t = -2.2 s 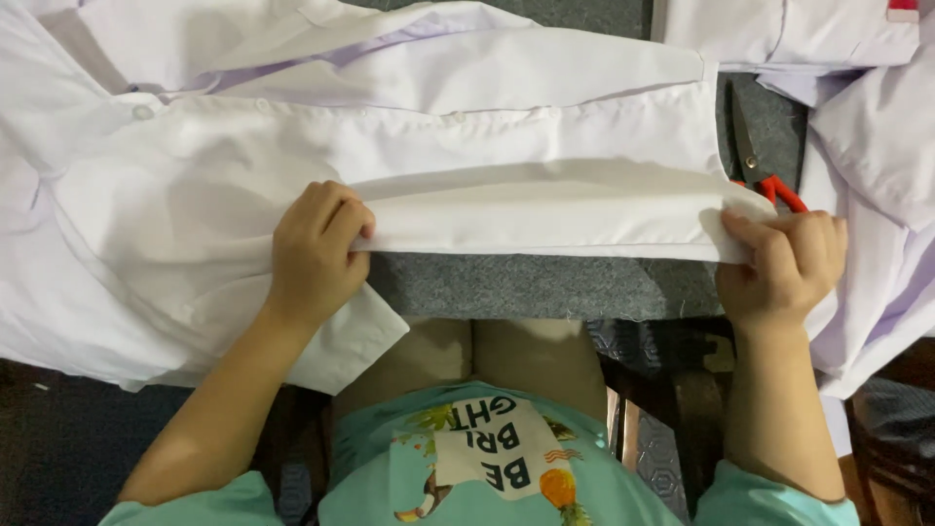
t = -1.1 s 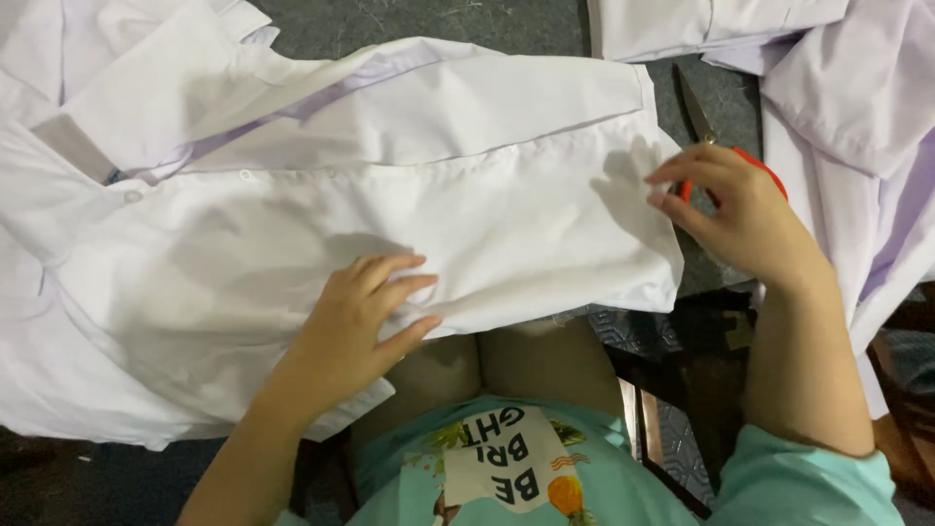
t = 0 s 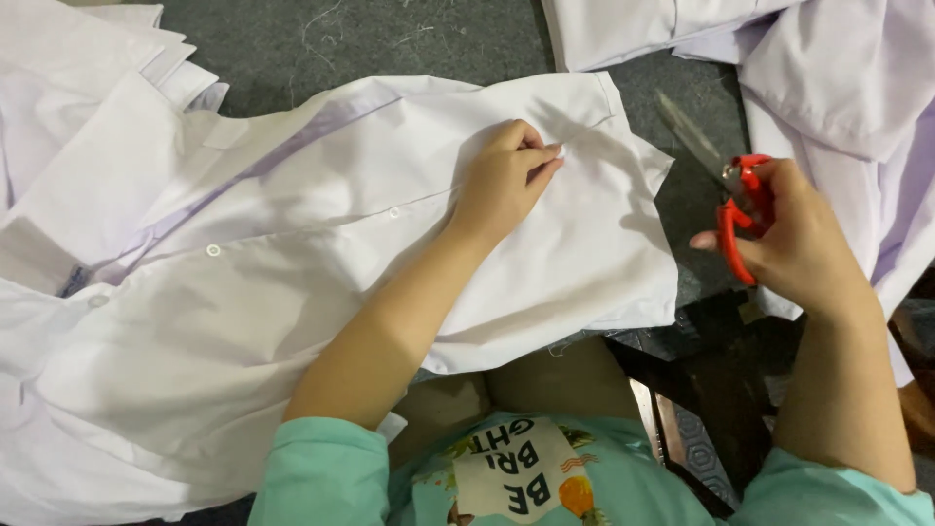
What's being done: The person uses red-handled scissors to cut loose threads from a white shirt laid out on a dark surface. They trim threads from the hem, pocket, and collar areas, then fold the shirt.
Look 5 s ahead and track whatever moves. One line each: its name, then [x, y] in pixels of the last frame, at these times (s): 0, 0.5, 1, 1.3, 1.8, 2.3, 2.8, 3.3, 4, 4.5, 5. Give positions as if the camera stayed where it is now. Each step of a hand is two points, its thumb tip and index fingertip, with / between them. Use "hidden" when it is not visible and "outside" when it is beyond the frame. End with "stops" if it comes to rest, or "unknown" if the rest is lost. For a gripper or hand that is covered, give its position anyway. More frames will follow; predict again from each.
red-handled scissors: [735, 184] [678, 215] [663, 202] [675, 201] [765, 198] [770, 213] [725, 193] [708, 186] [741, 177] stops
white button-up shirt: [343, 263] [342, 259] [344, 262] [345, 259] [348, 254] [352, 254] [354, 258] [354, 256] [361, 256] [383, 249] [359, 268]
left hand: [557, 161]/[559, 153] [550, 159]/[551, 160] [544, 147]/[542, 147] [530, 153]/[547, 133] [561, 198]/[602, 196] [620, 158]/[601, 140] [611, 126]/[610, 128] [619, 124]/[621, 123] [501, 31]/[508, 18] outside [314, 252]/[302, 214]
right hand: [700, 241]/[747, 183] [683, 244]/[698, 208] [668, 232]/[691, 192] [681, 234]/[703, 191] [731, 242]/[779, 232] [743, 247]/[790, 247] [694, 242]/[763, 205] [695, 222]/[749, 193] [737, 210]/[787, 185] [593, 131]/[629, 84] [654, 127]/[671, 129]

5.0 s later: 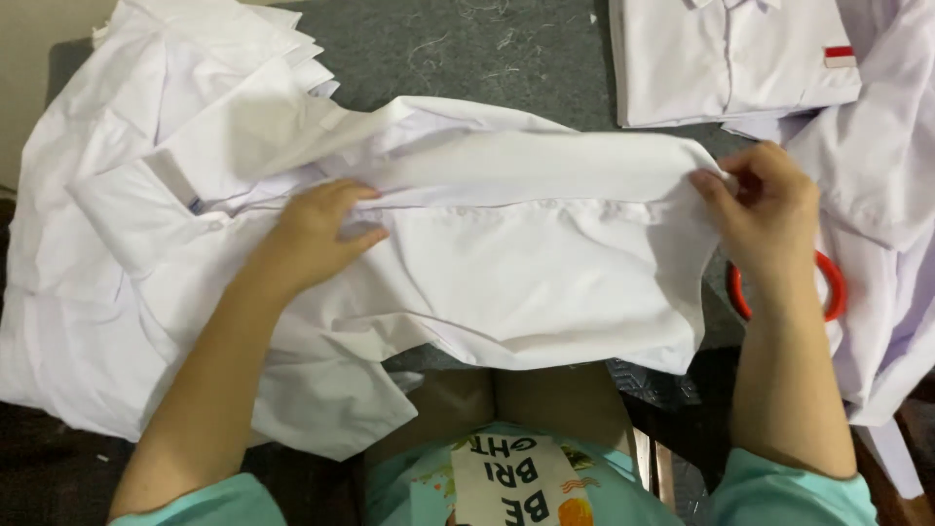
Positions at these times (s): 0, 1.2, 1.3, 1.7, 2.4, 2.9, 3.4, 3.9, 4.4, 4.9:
red-handled scissors: [774, 245] [774, 245] [774, 245] [774, 245] [770, 244] [761, 243] [632, 209] [495, 139] [505, 155] [490, 182]
white button-up shirt: [409, 256] [412, 282] [417, 274] [428, 273] [419, 269] [412, 263] [415, 268] stops
left hand: [381, 229]/[375, 196] [403, 193]/[398, 184] [408, 191]/[393, 187] [435, 203]/[436, 185] [436, 197]/[437, 201] [422, 177]/[422, 178] [387, 151]/[382, 158] [403, 182]/[403, 178] [395, 177]/[394, 179] [394, 177]/[392, 177]
right hand: [695, 178]/[710, 182] [460, 227]/[454, 197] [454, 222]/[451, 202] [469, 209]/[476, 199] [775, 286]/[811, 284] [774, 282]/[796, 263] [617, 242]/[646, 217] [504, 175]/[528, 147] [507, 198]/[521, 166] [512, 216]/[520, 177]

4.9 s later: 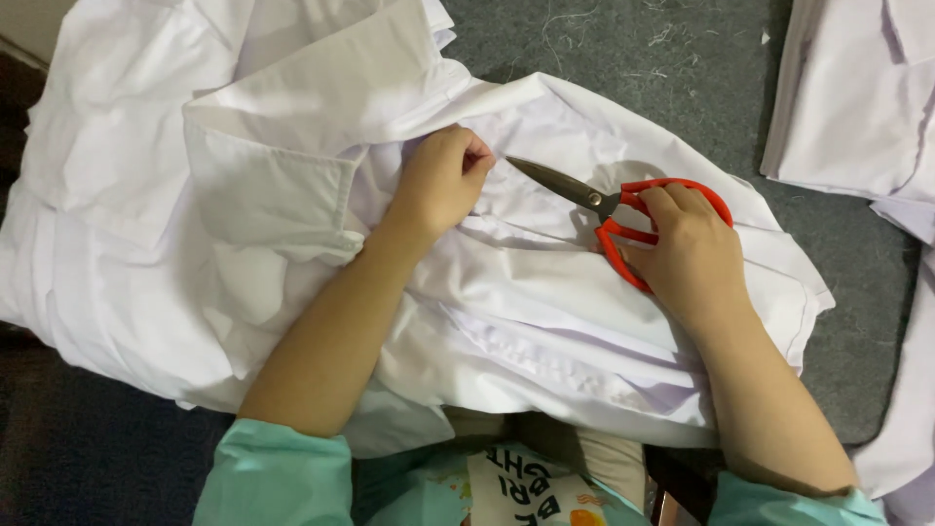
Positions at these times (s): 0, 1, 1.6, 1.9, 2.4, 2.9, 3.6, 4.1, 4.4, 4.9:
red-handled scissors: [608, 205] [600, 209] [594, 211] [592, 209] [587, 209] [600, 208] [734, 135] [752, 146] [793, 133] [817, 130]
white button-up shirt: [475, 263] [474, 265] [474, 267] [469, 265] [469, 266] [475, 268] [460, 259] [482, 265] [482, 265] [462, 244]
left hand: [487, 163]/[484, 162] [488, 162]/[485, 161] [489, 162]/[486, 161] [489, 161]/[487, 162] [488, 163]/[486, 161] [486, 155]/[485, 155] [501, 157]/[502, 164] [648, 72]/[652, 66] [668, 65]/[661, 68] [671, 276]/[676, 249]
right hand: [614, 246]/[637, 206] [616, 249]/[636, 208] [605, 252]/[631, 218] [601, 249]/[633, 217] [594, 249]/[627, 221] [605, 247]/[637, 217] [693, 159]/[738, 171] [686, 188]/[765, 155] [716, 174]/[770, 156] [767, 163]/[788, 170]

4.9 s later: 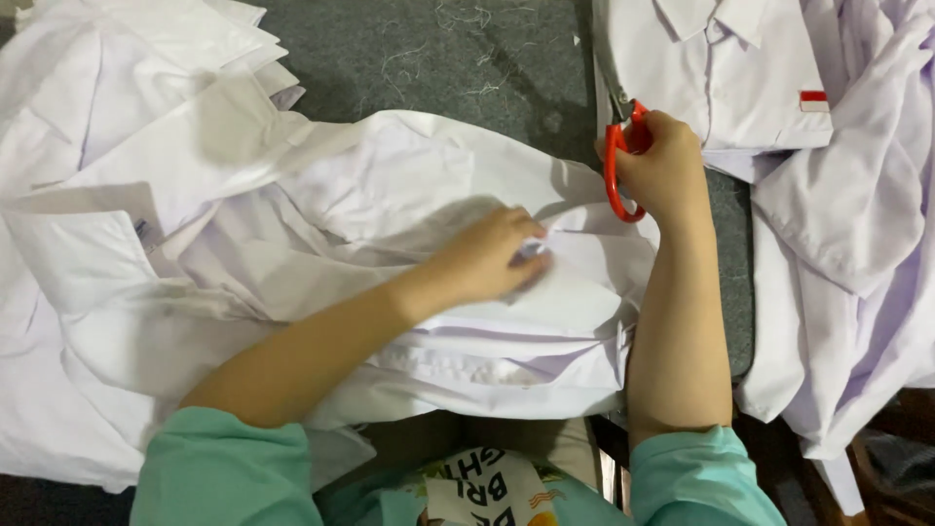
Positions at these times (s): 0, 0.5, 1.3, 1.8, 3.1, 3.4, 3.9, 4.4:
red-handled scissors: [622, 114] [579, 154] [572, 145] [569, 135] [537, 175] [546, 173] stops
left hand: [538, 266]/[540, 241] [515, 285]/[536, 266] [474, 222]/[456, 181] [520, 244]/[516, 228] [506, 221]/[510, 202] [505, 209]/[508, 204] [500, 202]/[501, 197] [495, 212]/[499, 186]
right hand: [602, 149]/[624, 152] [576, 190]/[595, 167] [563, 183]/[568, 177] [565, 167]/[576, 166] [526, 217]/[538, 193] [532, 213]/[543, 193] stops

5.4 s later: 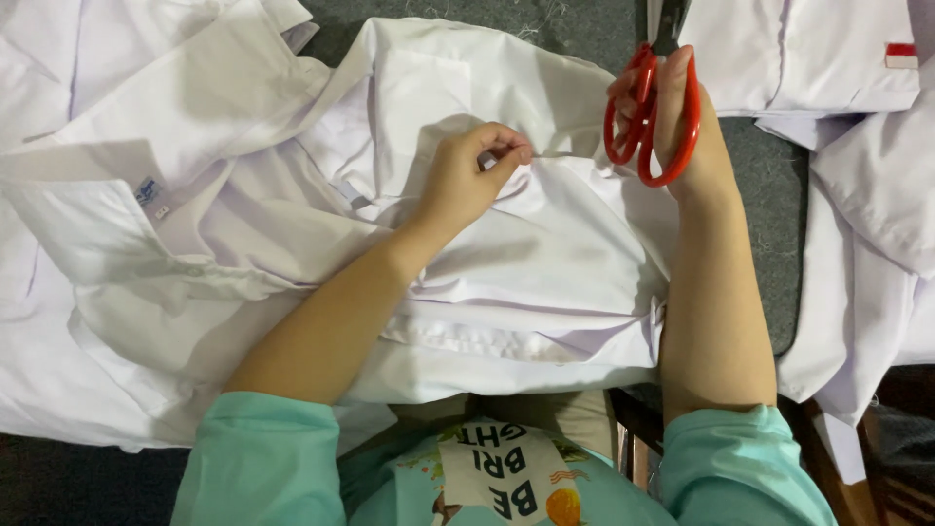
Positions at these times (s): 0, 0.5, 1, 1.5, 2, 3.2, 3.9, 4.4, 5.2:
red-handled scissors: [657, 51] [663, 80] [667, 75] [618, 104] [600, 94] stops
white button-up shirt: [387, 237] [391, 235] [393, 239] [393, 239] [392, 241] [383, 229] [374, 223] [371, 228] [364, 225]
left hand: [525, 152]/[527, 154] [515, 108]/[501, 113] unknown
right hand: [687, 39]/[619, 100] [635, 59]/[626, 125] [618, 91]/[683, 130] [611, 145]/[656, 119] [510, 98]/[516, 84] [527, 67]/[530, 63] [556, 13]/outside [524, 57]/[521, 53] [545, 37]/[542, 49]

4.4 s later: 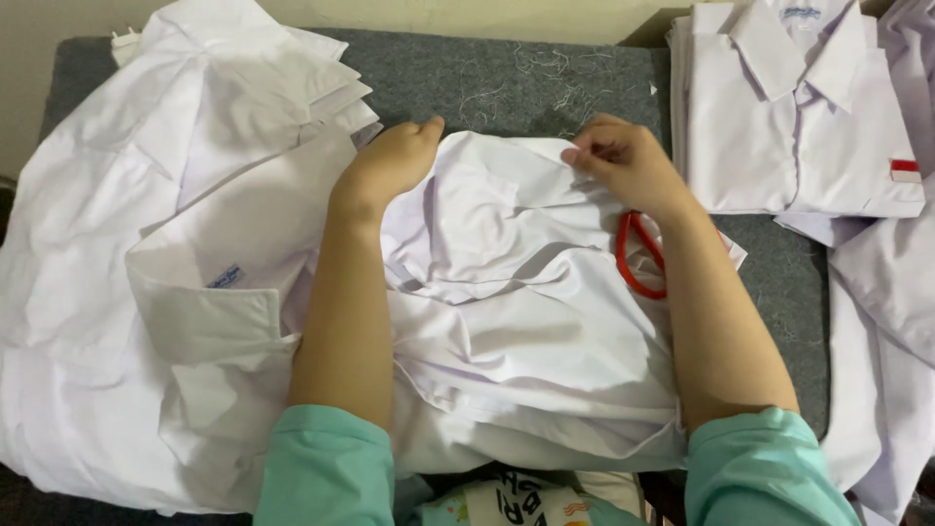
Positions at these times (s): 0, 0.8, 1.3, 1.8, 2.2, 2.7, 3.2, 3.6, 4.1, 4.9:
left hand: [445, 122]/[437, 160] [469, 156]/[420, 151] [482, 162]/[483, 171] [523, 176]/[510, 184] [506, 177]/[496, 181] [442, 175]/[430, 170] [369, 166]/[384, 155] [328, 141]/[356, 143] [302, 112]/[334, 105] [583, 269]/[576, 202]
right hand: [569, 162]/[566, 158] [592, 152]/[588, 160] [572, 156]/[571, 119] [537, 161]/[534, 159] [628, 98]/[624, 72] [604, 131]/[610, 143] [612, 129]/[616, 143] [612, 124]/[612, 138] [608, 123]/[612, 135] [640, 252]/[675, 225]

